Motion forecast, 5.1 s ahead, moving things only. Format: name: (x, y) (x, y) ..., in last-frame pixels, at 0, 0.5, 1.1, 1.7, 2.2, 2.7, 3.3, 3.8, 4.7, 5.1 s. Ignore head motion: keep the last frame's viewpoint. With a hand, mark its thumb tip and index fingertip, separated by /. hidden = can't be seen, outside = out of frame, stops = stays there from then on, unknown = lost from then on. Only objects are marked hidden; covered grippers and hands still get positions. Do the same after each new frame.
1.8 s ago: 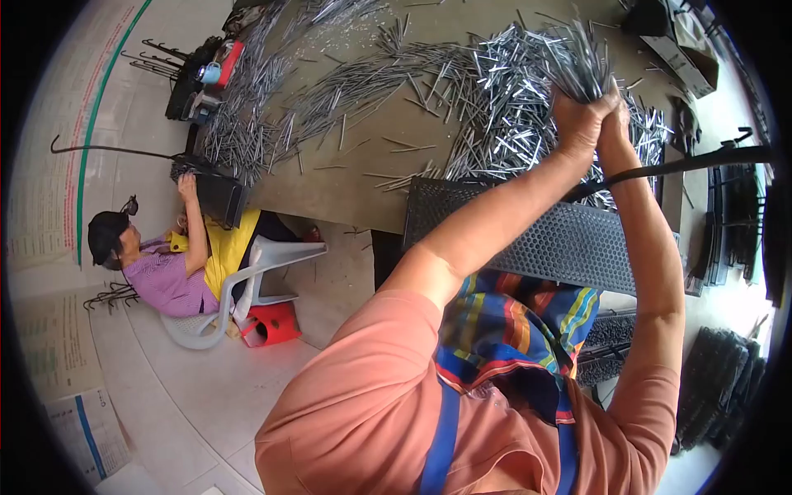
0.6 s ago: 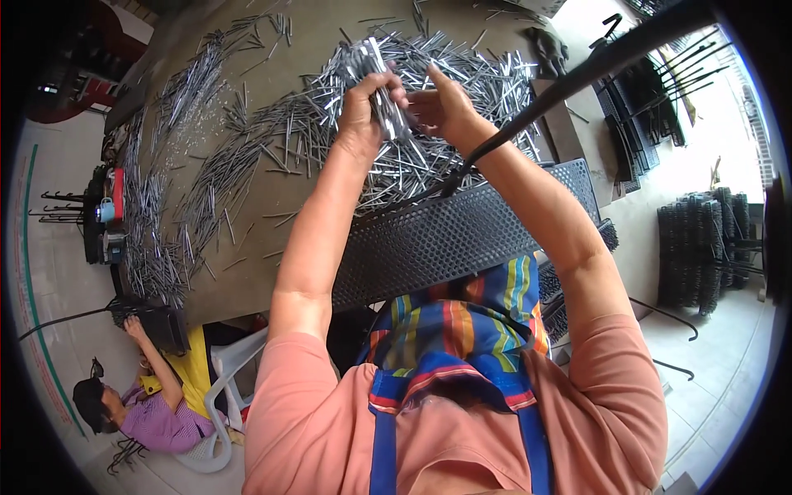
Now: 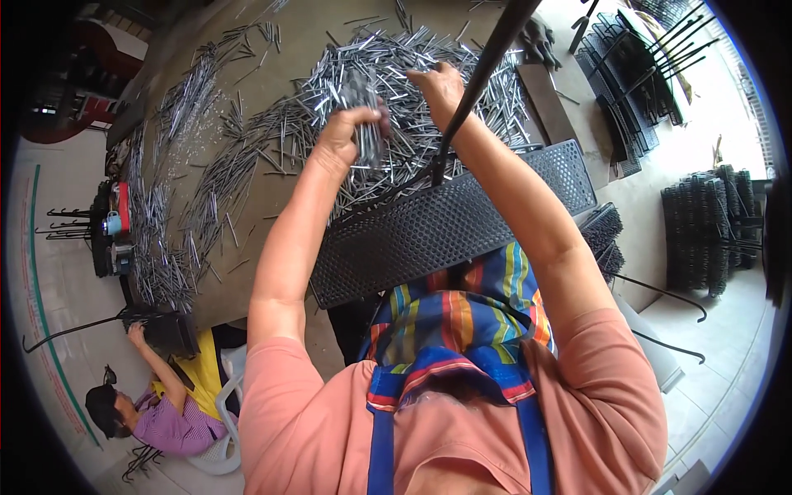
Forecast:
bundle of thin metal rods: (363, 118) (388, 97) (272, 244) (388, 343) (387, 314) (375, 316) (333, 306) stops
left hand: (377, 112)/(381, 103) (384, 75)/(377, 71) (285, 241)/(280, 242) (405, 346)/(404, 320) (404, 324)/(403, 305) (392, 326)/(391, 319) (349, 310)/(344, 299) (348, 310)/(345, 299) (346, 310)/(345, 298) (343, 308)/(340, 293)
right hand: (420, 68)/(431, 77) (402, 61)/(387, 80) (457, 264)/(455, 262) (356, 323)/(352, 325) (397, 300)/(401, 301) (401, 260)/(400, 260) (313, 242)/(309, 240) (303, 244)/(298, 239) (299, 245)/(298, 235) (325, 271)/(330, 266)

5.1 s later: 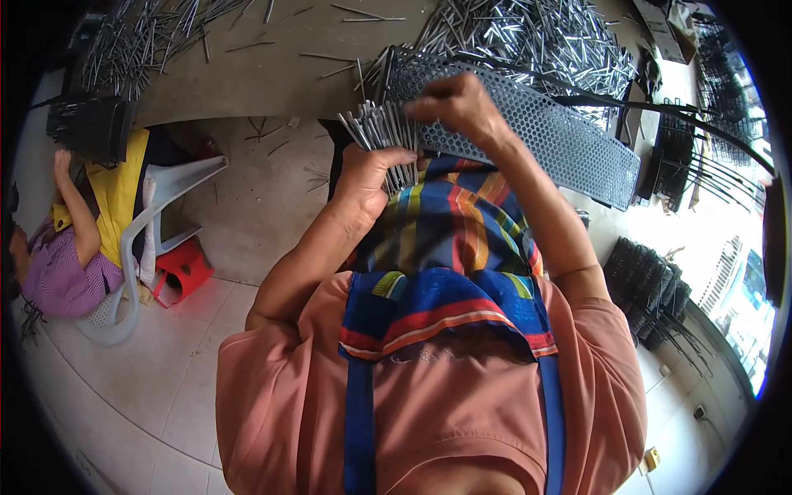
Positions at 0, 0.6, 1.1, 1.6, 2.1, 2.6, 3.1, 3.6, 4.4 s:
bundle of thin metal rods: (389, 140) (394, 143) (398, 143) (396, 140) (394, 139) (404, 135) (421, 140) (412, 163) (415, 137)
left hand: (412, 153)/(413, 134) (415, 159)/(415, 147) (419, 154)/(419, 145) (418, 158)/(418, 140) (420, 148)/(419, 137) (430, 146)/(427, 140) (447, 161)/(448, 141) (433, 183)/(433, 171) (439, 149)/(440, 146)
right hand: (420, 98)/(423, 97) (447, 54)/(448, 47) (423, 49)/(425, 41) (440, 69)/(443, 60) (469, 67)/(468, 69) (443, 61)/(448, 55) (456, 107)/(451, 110) (501, 76)/(503, 75) (467, 69)/(472, 62)

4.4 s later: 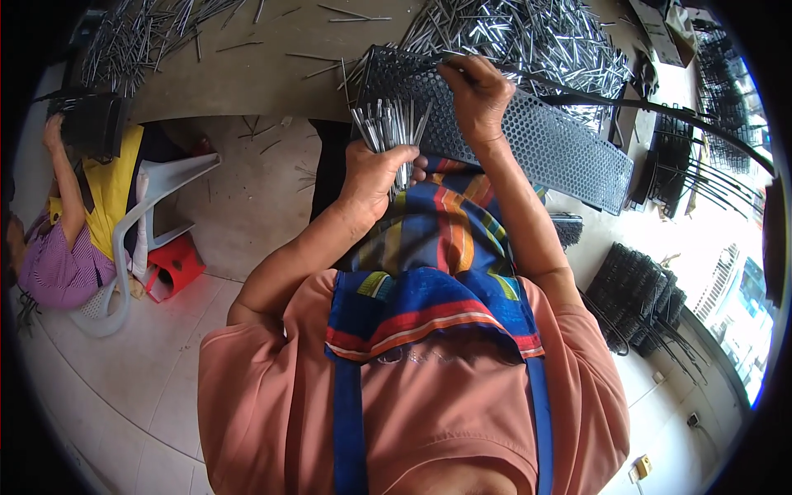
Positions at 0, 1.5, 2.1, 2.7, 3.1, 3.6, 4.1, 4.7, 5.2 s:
bundle of thin metal rods: (391, 136) (392, 130) (403, 127) (406, 134) (408, 134) (417, 136) (415, 135) (420, 137) (427, 138)
left hand: (416, 148)/(417, 145) (418, 140)/(417, 134) (429, 142)/(428, 129) (428, 151)/(431, 144) (431, 152)/(432, 142) (445, 155)/(449, 139) (437, 153)/(439, 139) (441, 155)/(445, 148) (452, 156)/(456, 142)
right hand: (445, 67)/(449, 60) (432, 56)/(428, 42) (435, 109)/(437, 114) (481, 66)/(482, 61) (467, 67)/(470, 59) (455, 114)/(455, 120) (493, 74)/(498, 70) (474, 74)/(480, 66) (459, 118)/(464, 119)

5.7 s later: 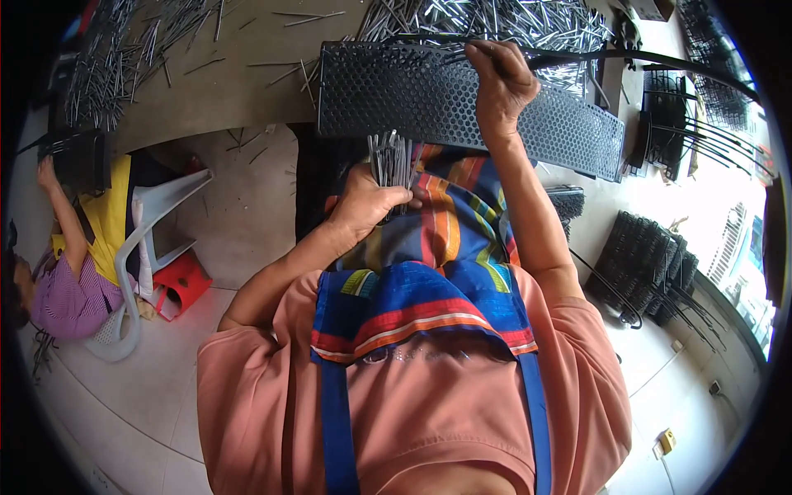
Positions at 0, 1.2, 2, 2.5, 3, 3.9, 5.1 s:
bundle of thin metal rods: (392, 168) (386, 126) (404, 120) (414, 123) (415, 121) (424, 126) (429, 119)
left hand: (409, 188)/(416, 173) (419, 142)/(422, 130) (426, 136)/(428, 132) (440, 140)/(442, 126) (436, 136)/(439, 130) (444, 143)/(446, 132) (448, 140)/(452, 128)
right hand: (474, 50)/(475, 46) (466, 85)/(466, 87) (463, 65)/(469, 57) (450, 100)/(452, 97) (508, 67)/(511, 63) (500, 66)/(503, 62) (493, 73)/(494, 69)

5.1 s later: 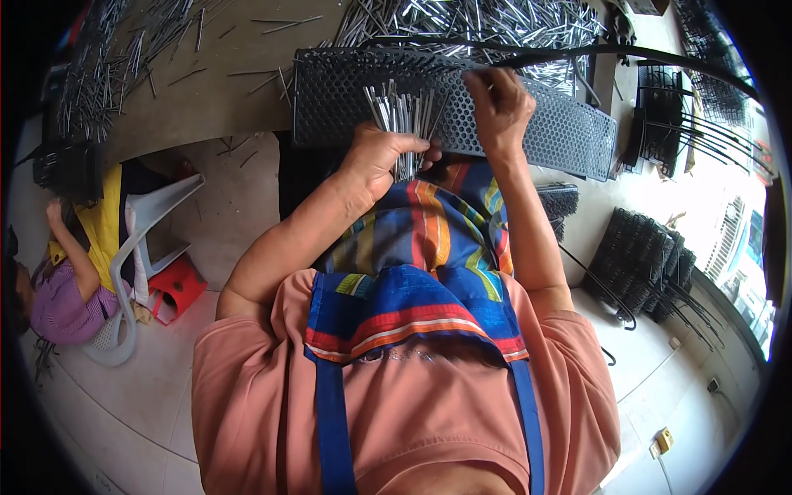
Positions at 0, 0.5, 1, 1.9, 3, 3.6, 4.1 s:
bundle of thin metal rods: (405, 124) (403, 123) (408, 122) (407, 120) (398, 124) (397, 172) (376, 145)
left hand: (425, 144)/(429, 132) (425, 138)/(429, 131) (433, 140)/(434, 137) (430, 136)/(433, 130) (421, 138)/(424, 129) (417, 193)/(425, 177) (397, 158)/(400, 145)
right hand: (471, 73)/(472, 69) (507, 68)/(510, 68) (496, 65)/(500, 60) (481, 74)/(486, 64) (471, 80)/(473, 76) (470, 67)/(482, 58) (470, 65)/(476, 60)

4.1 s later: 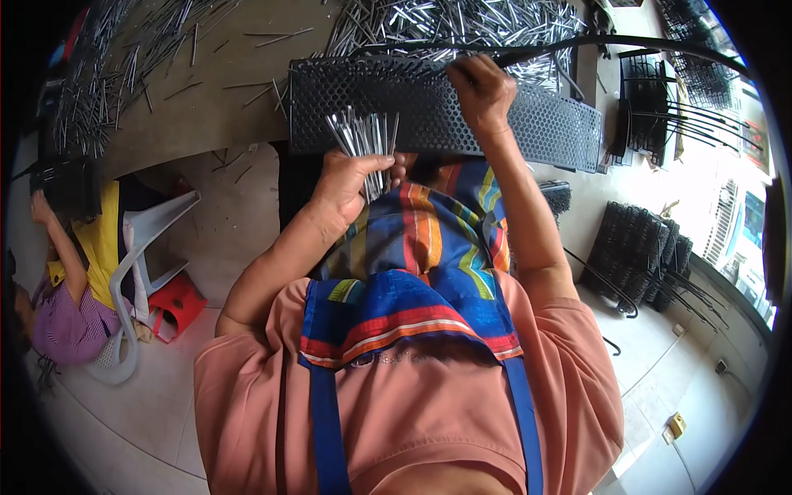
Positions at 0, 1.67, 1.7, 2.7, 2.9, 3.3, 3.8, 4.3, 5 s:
bundle of thin metal rods: (369, 148) (321, 161) (321, 161) (317, 152) (317, 151) (321, 163) (329, 171) (320, 154) (322, 146)
left hand: (390, 160)/(392, 148) (344, 166)/(344, 151) (344, 167)/(343, 151) (341, 157)/(342, 142) (340, 154)/(339, 134) (345, 171)/(345, 155) (351, 178)/(355, 170) (341, 160)/(342, 148) (346, 146)/(347, 130)
right hand: (455, 68)/(460, 63) (330, 59)/(328, 52) (329, 60)/(327, 53) (319, 74)/(325, 68) (331, 117)/(340, 115) (352, 60)/(352, 58) (345, 66)/(343, 59) (342, 67)/(341, 59) (340, 112)/(344, 113)

